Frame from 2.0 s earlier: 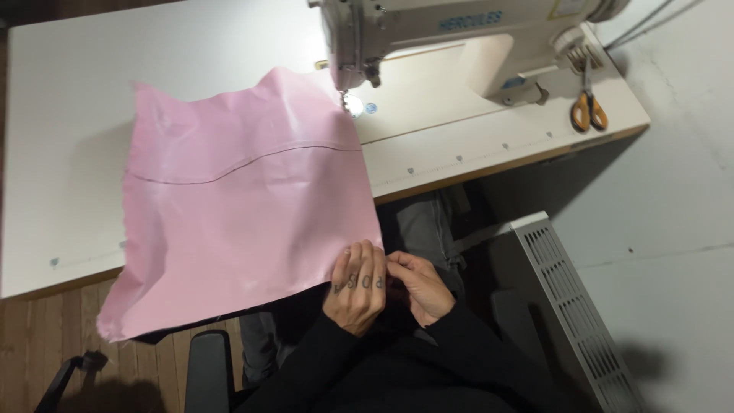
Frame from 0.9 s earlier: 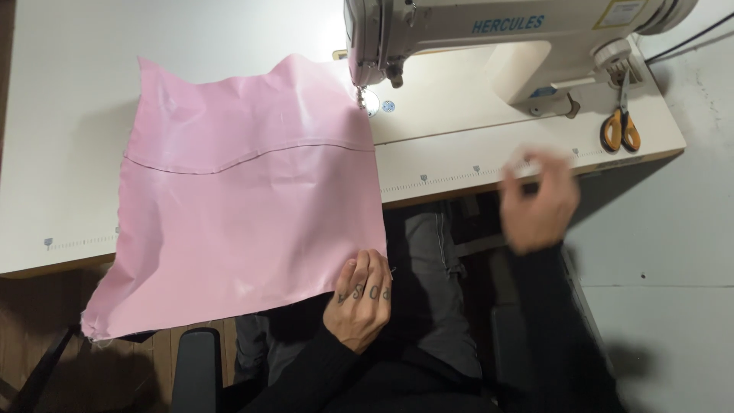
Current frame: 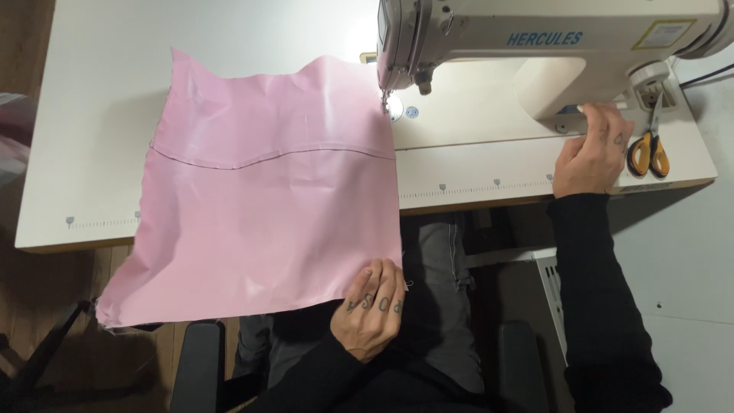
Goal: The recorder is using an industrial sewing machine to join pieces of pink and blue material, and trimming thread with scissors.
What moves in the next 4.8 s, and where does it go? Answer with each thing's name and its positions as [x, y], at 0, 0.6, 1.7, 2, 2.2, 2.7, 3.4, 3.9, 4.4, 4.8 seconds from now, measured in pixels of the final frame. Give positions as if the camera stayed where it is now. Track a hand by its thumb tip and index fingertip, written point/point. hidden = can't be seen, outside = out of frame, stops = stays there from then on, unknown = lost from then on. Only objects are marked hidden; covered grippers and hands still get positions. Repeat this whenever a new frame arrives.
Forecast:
pink, blue and white sewn fabric piece: [270, 189] [276, 174] [270, 172] [272, 171] [278, 169] [281, 160] [284, 165] [287, 165] [279, 164] [280, 161]
left hand: [400, 277]/[394, 263] [407, 256]/[397, 236] [405, 255]/[397, 254] [400, 252]/[395, 249] [396, 243]/[398, 231] [380, 243]/[379, 231] [398, 257]/[394, 241] [399, 262]/[399, 245] [387, 244]/[389, 229] [393, 257]/[391, 234]
right hand: [586, 140]/[581, 116] [585, 143]/[591, 112] [405, 255]/[405, 245] [402, 255]/[404, 245] [404, 253]/[406, 249] [424, 243]/[431, 239] [404, 252]/[403, 241] stops

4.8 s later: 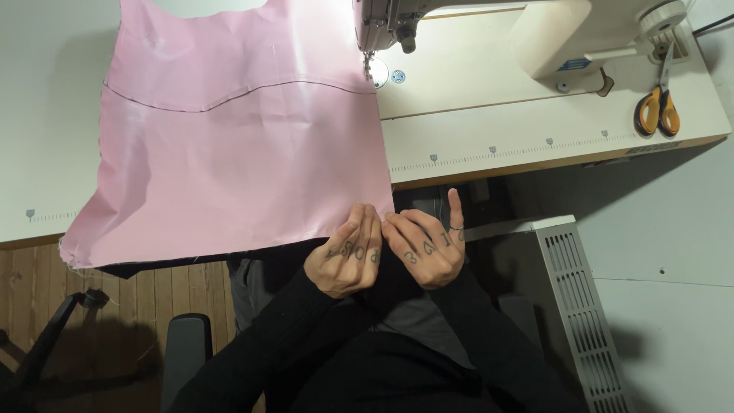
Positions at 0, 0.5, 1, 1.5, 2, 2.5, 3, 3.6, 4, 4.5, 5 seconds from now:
pink, blue and white sewn fabric piece: [241, 131] [250, 133] [251, 119] [244, 79] [235, 67] [229, 61] [238, 59] [228, 55] [210, 65] [223, 67] [216, 72]
left hand: [373, 236]/[371, 211] [377, 235]/[374, 207] [375, 221]/[375, 190] [363, 189]/[369, 160] [365, 175]/[371, 135] [364, 167]/[370, 151] [350, 161]/[356, 153] [355, 164]/[360, 150] [355, 179]/[357, 156] [360, 194]/[363, 160] [369, 213]/[361, 164]
right hand: [389, 225]/[386, 219] [394, 221]/[392, 211] [397, 204]/[393, 196] [390, 181]/[386, 171] [390, 189]/[382, 173] [404, 174]/[404, 162] [376, 154]/[375, 139] [369, 152]/[363, 144] [376, 163]/[364, 147] [384, 185]/[374, 169] [382, 195]/[381, 187]

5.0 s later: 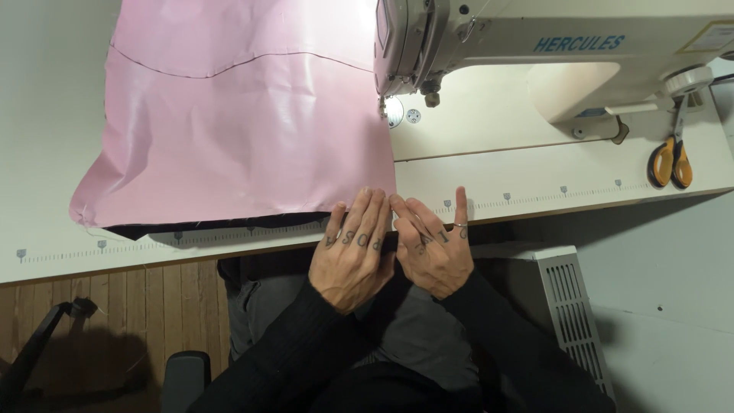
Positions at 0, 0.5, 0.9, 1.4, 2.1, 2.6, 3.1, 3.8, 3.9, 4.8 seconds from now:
pink, blue and white sewn fabric piece: [243, 98] [244, 92] [243, 75] [235, 55] [240, 32] [247, 10] [252, 18] outside [225, 3] [205, 47]
left hand: [387, 246]/[384, 198] [394, 248]/[385, 190] [394, 236]/[382, 170] [385, 207]/[373, 142] [380, 164]/[375, 104] [375, 158]/[378, 98] [381, 160]/[373, 102] [381, 161]/[363, 96] [377, 164]/[360, 99] [378, 177]/[353, 122]
right hand: [401, 228]/[401, 221] [402, 219]/[402, 201] [391, 205]/[395, 171] [383, 183]/[389, 143] [415, 150]/[420, 117] [578, 145]/[582, 124] [575, 143]/[607, 109] [554, 146]/[613, 102] [548, 152]/[609, 106] [708, 142]/outside

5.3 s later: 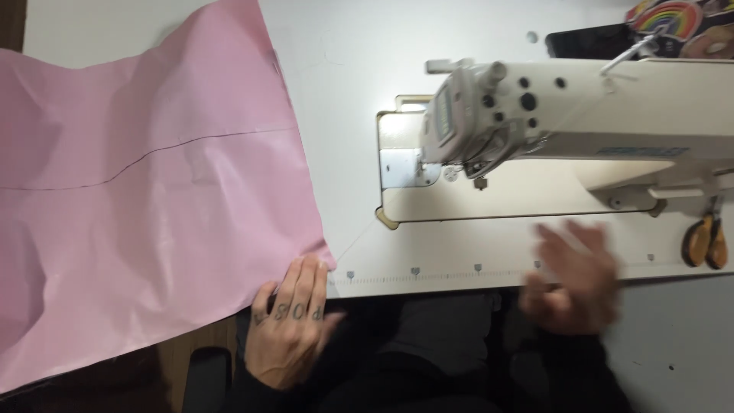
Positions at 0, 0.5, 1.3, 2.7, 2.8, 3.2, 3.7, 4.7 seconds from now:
pink, blue and white sewn fabric piece: [149, 189] [130, 168] [131, 147] [87, 404] [122, 398] [152, 362] [138, 380] [219, 319]
left hand: [337, 312]/[320, 265] [275, 290]/[271, 270] [276, 243]/[270, 232] outside outside outside outside [12, 327]/[42, 319]
right hand: [538, 265]/[547, 246] [309, 276]/[302, 248] [364, 212]/[349, 179] [262, 303]/[247, 284] [289, 313]/[274, 300] [352, 273]/[334, 259] [179, 354]/[230, 343] [376, 301]/[373, 299]

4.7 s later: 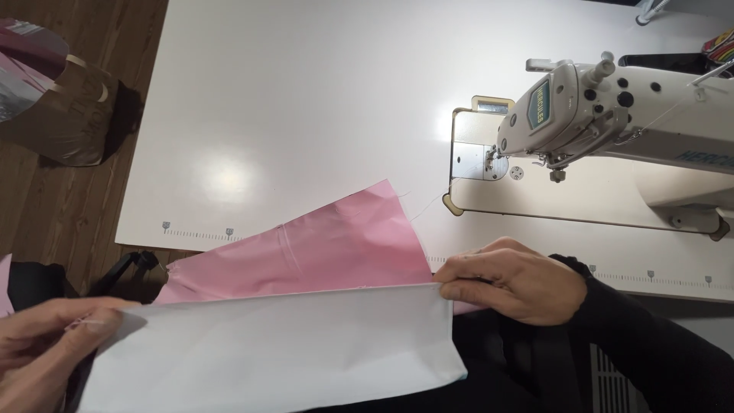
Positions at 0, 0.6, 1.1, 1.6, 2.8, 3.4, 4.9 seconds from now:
pink, blue and white sewn fabric piece: [292, 310] [273, 322] [206, 352] [261, 125] [293, 134] [285, 159] [228, 135]
left hand: [106, 315]/[127, 310] [145, 306]/[149, 301] [8, 345]/[21, 333] unknown
right hand: [447, 291]/[440, 291] [411, 284]/[416, 276] [376, 266]/[372, 257] [388, 184]/[389, 181] [378, 215]/[408, 157] [415, 248]/[421, 206] outside

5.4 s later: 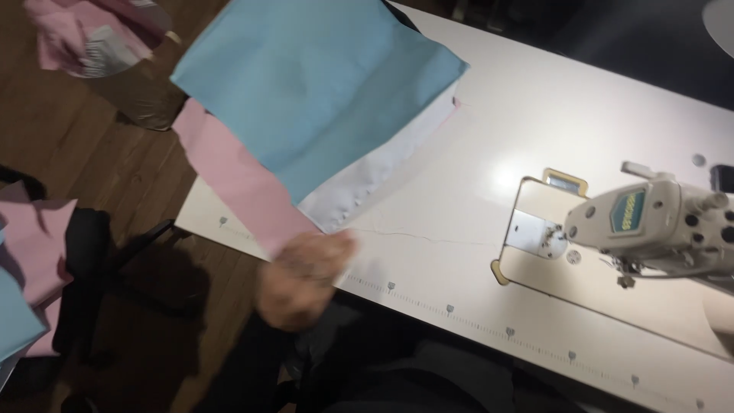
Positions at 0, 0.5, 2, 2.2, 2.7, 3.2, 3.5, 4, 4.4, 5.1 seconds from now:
pink, blue and white sewn fabric piece: [312, 115] [300, 117] [300, 117] [300, 117] [300, 117] [300, 117] [300, 117] [289, 125] [285, 134] [293, 120]
orange-handled scissors: hidden hidden [415, 248] [418, 249] [408, 255] [417, 258] [409, 252] [396, 244] [395, 255] [400, 252]
left hand: [337, 244]/[343, 219] [364, 293]/[366, 279] [305, 272]/[271, 276] [308, 284]/[305, 290] [284, 280]/[274, 286] [291, 286]/[297, 290] [292, 288]/[277, 295] [309, 263]/[293, 256] [302, 253]/[296, 255] [285, 262]/[278, 264]

